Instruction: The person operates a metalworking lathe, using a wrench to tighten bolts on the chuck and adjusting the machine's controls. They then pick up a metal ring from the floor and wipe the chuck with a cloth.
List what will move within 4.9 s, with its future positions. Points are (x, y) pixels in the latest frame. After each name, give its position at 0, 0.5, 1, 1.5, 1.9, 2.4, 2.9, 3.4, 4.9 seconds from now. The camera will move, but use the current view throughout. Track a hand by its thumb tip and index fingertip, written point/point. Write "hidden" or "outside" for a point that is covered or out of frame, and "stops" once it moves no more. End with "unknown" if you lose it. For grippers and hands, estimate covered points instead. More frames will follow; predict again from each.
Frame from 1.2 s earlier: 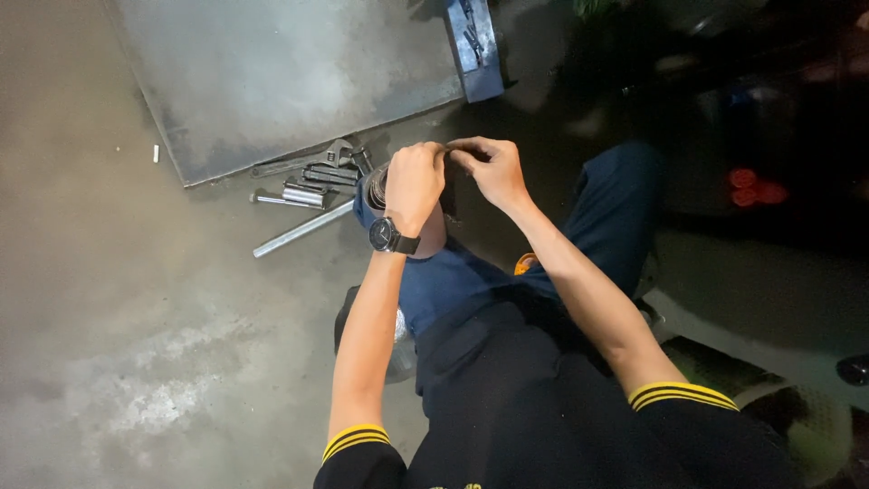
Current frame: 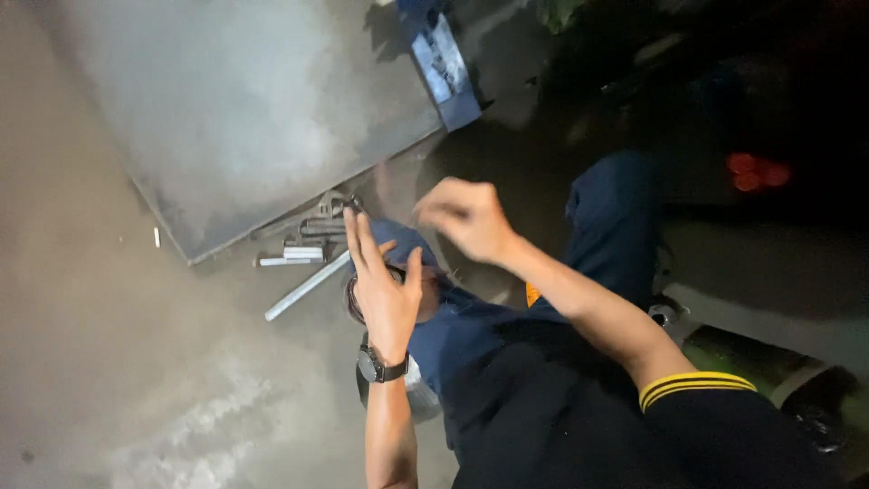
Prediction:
brown sandpaper sheet: (418, 293) (421, 283) (672, 107) hidden hidden hidden hidden hidden hidden
small sandpaper strip: hidden hidden (386, 258) (476, 266) (468, 261) (504, 326) hidden hidden hidden
left hand: (410, 253)/(366, 217) (385, 218)/(387, 229) (413, 233)/(427, 237) (491, 268)/(498, 264) (485, 263)/(484, 269) (530, 350)/(551, 353) unknown
right hand: (423, 211)/(419, 212) (431, 334)/(436, 250) (654, 163)/(733, 120) outside outside (602, 196)/(589, 211) unknown

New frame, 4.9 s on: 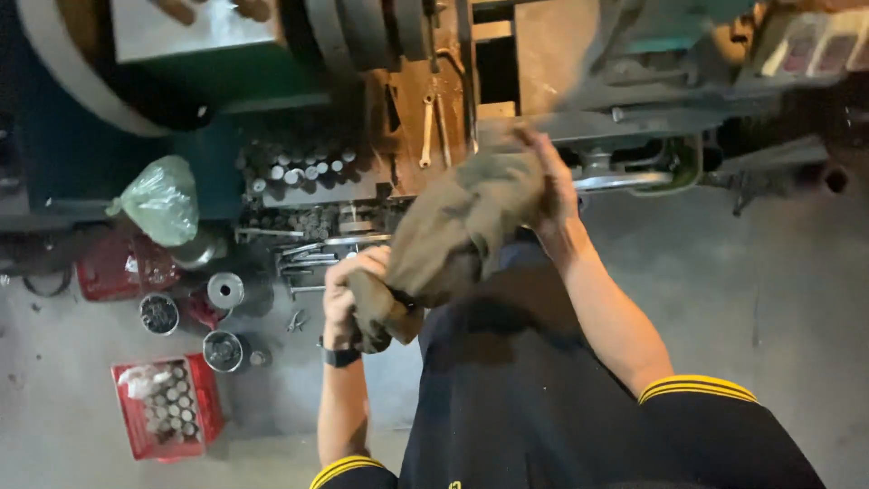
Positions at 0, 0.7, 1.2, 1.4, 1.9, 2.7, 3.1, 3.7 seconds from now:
olive-brown cloth: (455, 231) (559, 135) (488, 4) (476, 4) (492, 12) (501, 17) (482, 22) (515, 39)
round metal lathe chuck: (367, 27) (367, 27) (366, 3) (346, 29) (334, 51) (350, 38) (352, 32) (324, 63)
left hand: (362, 288)/(386, 275) (511, 140)/(514, 112) outside outside (370, 115)/(357, 94) outside outside (358, 107)/(331, 98)
right hand: (530, 139)/(505, 132) (582, 147)/(588, 123) (476, 22)/outside (465, 11)/outside outside outside (455, 37)/(456, 19) (470, 17)/(432, 2)

